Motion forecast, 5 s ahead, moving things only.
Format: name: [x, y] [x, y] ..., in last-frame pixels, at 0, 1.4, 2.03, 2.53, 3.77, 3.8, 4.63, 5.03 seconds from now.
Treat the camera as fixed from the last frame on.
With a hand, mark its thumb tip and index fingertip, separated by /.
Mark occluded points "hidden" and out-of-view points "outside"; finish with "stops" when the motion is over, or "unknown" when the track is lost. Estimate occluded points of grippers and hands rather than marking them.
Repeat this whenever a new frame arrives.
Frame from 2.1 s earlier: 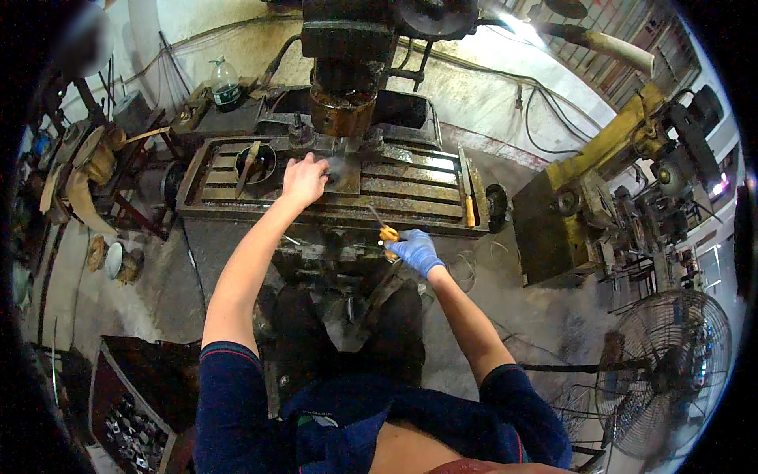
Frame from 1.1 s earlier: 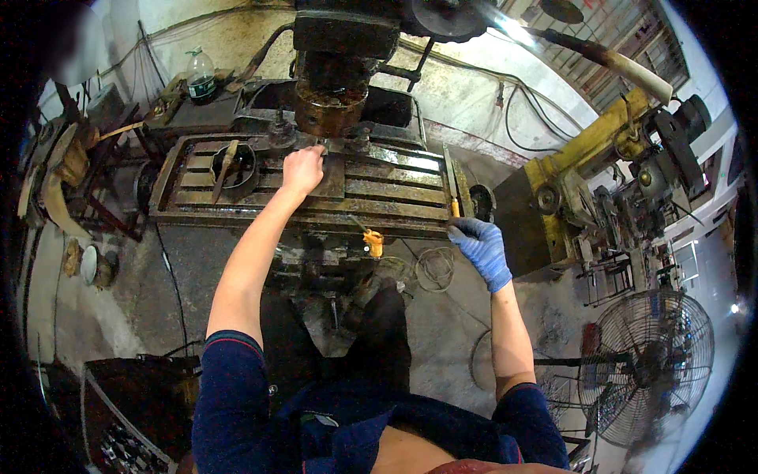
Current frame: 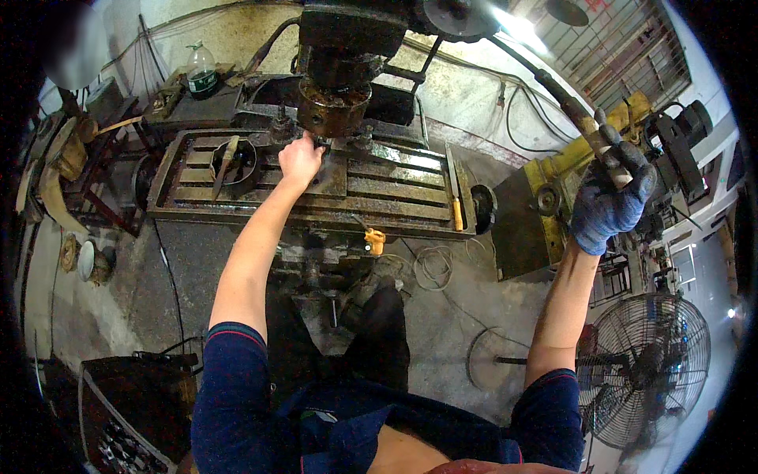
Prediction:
wooden-handled brush: [225, 165] [224, 159] [307, 144] [308, 152] [321, 159] [323, 158] [318, 148] [291, 147]
long machine feed lever: [576, 113] [547, 115] [546, 119] [534, 129] [538, 135] [539, 133] hidden hidden
left hand: [321, 149]/[307, 139] [220, 186]/[214, 166] [293, 147]/[293, 144] [294, 159]/[294, 155] [301, 176]/[301, 168] [301, 176]/[300, 168] [296, 160]/[294, 156] [267, 165]/[266, 158]
right hand: [648, 172]/[622, 147] [603, 186]/[583, 168] [606, 193]/[579, 180] [589, 201]/[562, 193] [583, 203]/[558, 189] [584, 202]/[560, 187] [660, 131]/[637, 117] unknown

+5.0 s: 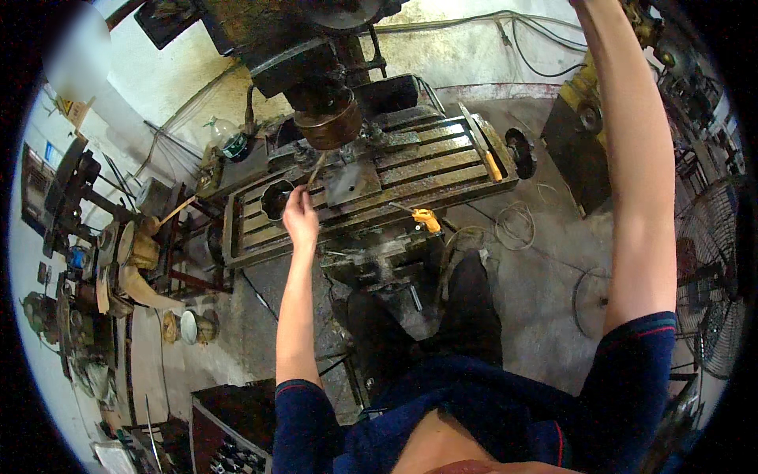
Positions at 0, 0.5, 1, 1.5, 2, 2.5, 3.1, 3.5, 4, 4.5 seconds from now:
yellow air blow gun: [424, 217] [424, 217] [432, 208] [384, 187] [402, 193] [393, 313] [388, 316] [380, 318] [394, 317] [392, 313]
wooden-handled brush: [315, 173] [270, 205] stops
left hand: [303, 195]/[301, 190] [273, 224]/[264, 217] [265, 246]/[258, 241] [295, 289]/[288, 283] [307, 290]/[301, 283] [347, 300]/[344, 292] [326, 290]/[332, 297] [315, 308]/[317, 305] [216, 470]/[204, 463] [226, 472]/[219, 473]

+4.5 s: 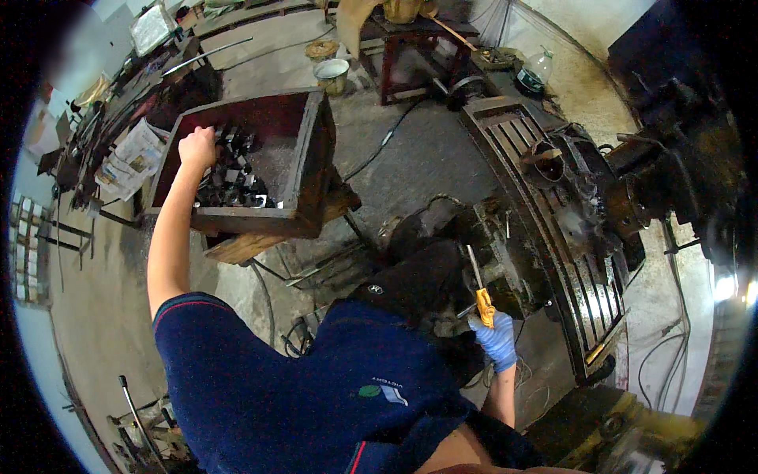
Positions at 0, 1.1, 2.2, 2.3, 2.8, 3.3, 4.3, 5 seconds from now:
yellow air blow gun: [484, 303] [533, 317] [553, 305] stops
small metal block: hidden [554, 188] [578, 224] [582, 225] [591, 221] stops
left hand: [212, 143]/[206, 135] [548, 169]/[546, 177] [568, 223]/[573, 216] [571, 224]/[576, 219] [583, 223]/[583, 212] [586, 223]/[583, 211] [581, 218]/[580, 206] [575, 203]/[582, 188]
right hand: [470, 319]/[477, 322] [509, 326]/[514, 322] [543, 308]/[546, 311] [547, 317]/[550, 319] [602, 366]/[602, 366] unknown

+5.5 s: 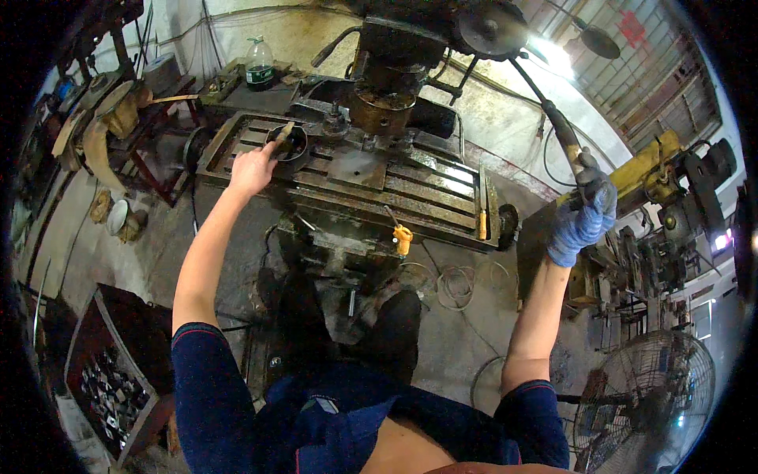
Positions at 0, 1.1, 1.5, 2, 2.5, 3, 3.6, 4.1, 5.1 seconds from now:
wooden-handled brush: [277, 141] [267, 149] [259, 153] [350, 141] [352, 150] [274, 138] [269, 146] [277, 146] [277, 146]
long machine feed lever: [564, 132] [569, 131] [569, 131] [559, 129] [551, 136] [541, 138] [538, 140] [557, 154] [614, 113]
left hand: [273, 161]/[271, 144] [252, 152]/[252, 148] [240, 152]/[238, 149] [338, 142]/[335, 141] [337, 152]/[335, 151] [266, 152]/[263, 143] [254, 150]/[247, 144] [79, 276]/[74, 266] [108, 353]/[99, 346]
right hand: [604, 189]/[588, 174] [611, 186]/[596, 177] [611, 188]/[596, 175] [604, 192]/[585, 178] [592, 201]/[572, 190] [577, 208]/[557, 202] [568, 193]/[554, 187] [587, 189]/[585, 173] [548, 221]/[538, 202]

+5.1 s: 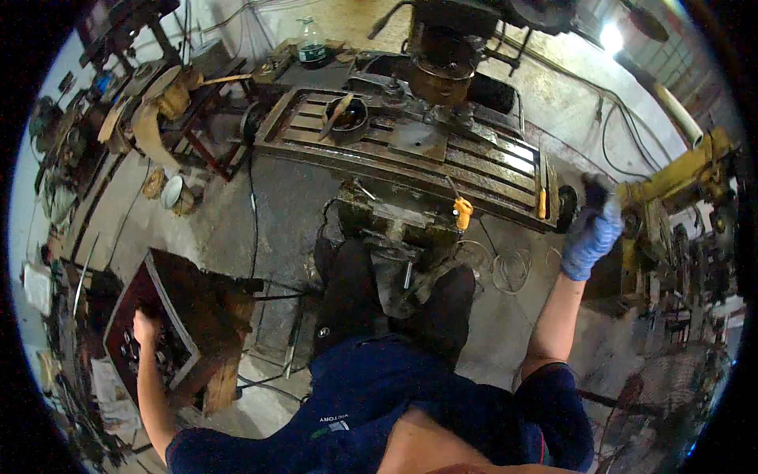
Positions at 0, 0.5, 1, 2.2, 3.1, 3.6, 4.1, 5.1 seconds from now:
yellow air blow gun: [462, 209] [462, 209] [496, 199] [508, 204] [463, 209] stops
long machine feed lever: [663, 97] [663, 97] [663, 97] [663, 97] [663, 97] [642, 85] [616, 107] [614, 121]
small metal block: hidden hidden [174, 250] [417, 130] [428, 116] [425, 115] [426, 116] hidden
left hand: [154, 318]/[145, 312] [143, 315]/[136, 309] [172, 257]/[164, 242] [417, 138]/[410, 129] [425, 123]/[416, 114] [423, 122]/[413, 114] [422, 125]/[414, 117] [141, 312]/[136, 312]
right hand: [606, 200]/[597, 179] [457, 230]/[459, 225] [471, 211]/[485, 201] [495, 218]/[495, 209] [547, 208]/[551, 200] [706, 144]/[694, 114] [667, 186]/[649, 164] [622, 158]/[627, 158]

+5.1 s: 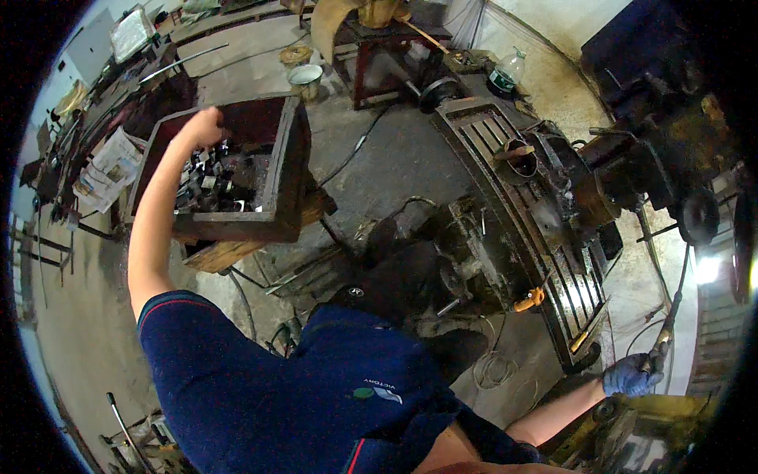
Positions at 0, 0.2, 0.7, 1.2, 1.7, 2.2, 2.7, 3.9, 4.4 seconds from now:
yellow air blow gun: [533, 297] [533, 297] [533, 297] [533, 297] [533, 297] [533, 297] [520, 295] [560, 246] [517, 320]
long machine feed lever: [667, 328] [659, 334] [663, 316] [674, 313] [688, 311] [711, 314] [731, 317] stops
small metal block: hidden hidden hidden hidden [230, 66] [528, 124] [512, 205] [497, 204] [510, 232]
left hand: [227, 131]/[221, 127] [219, 150]/[222, 141] [218, 150]/[220, 144] [230, 146]/[229, 146] [233, 56]/[240, 55] [527, 106]/[532, 110] [517, 192]/[516, 197] [492, 199]/[499, 198] [509, 225]/[512, 225]
right hand: [655, 354]/[658, 356] [648, 357]/[652, 354] [650, 372]/[659, 354] [671, 371]/[678, 354] [700, 363]/[704, 349] [663, 370]/[670, 368] [508, 298]/[508, 298] [550, 257]/[556, 272] [502, 338]/[512, 330]

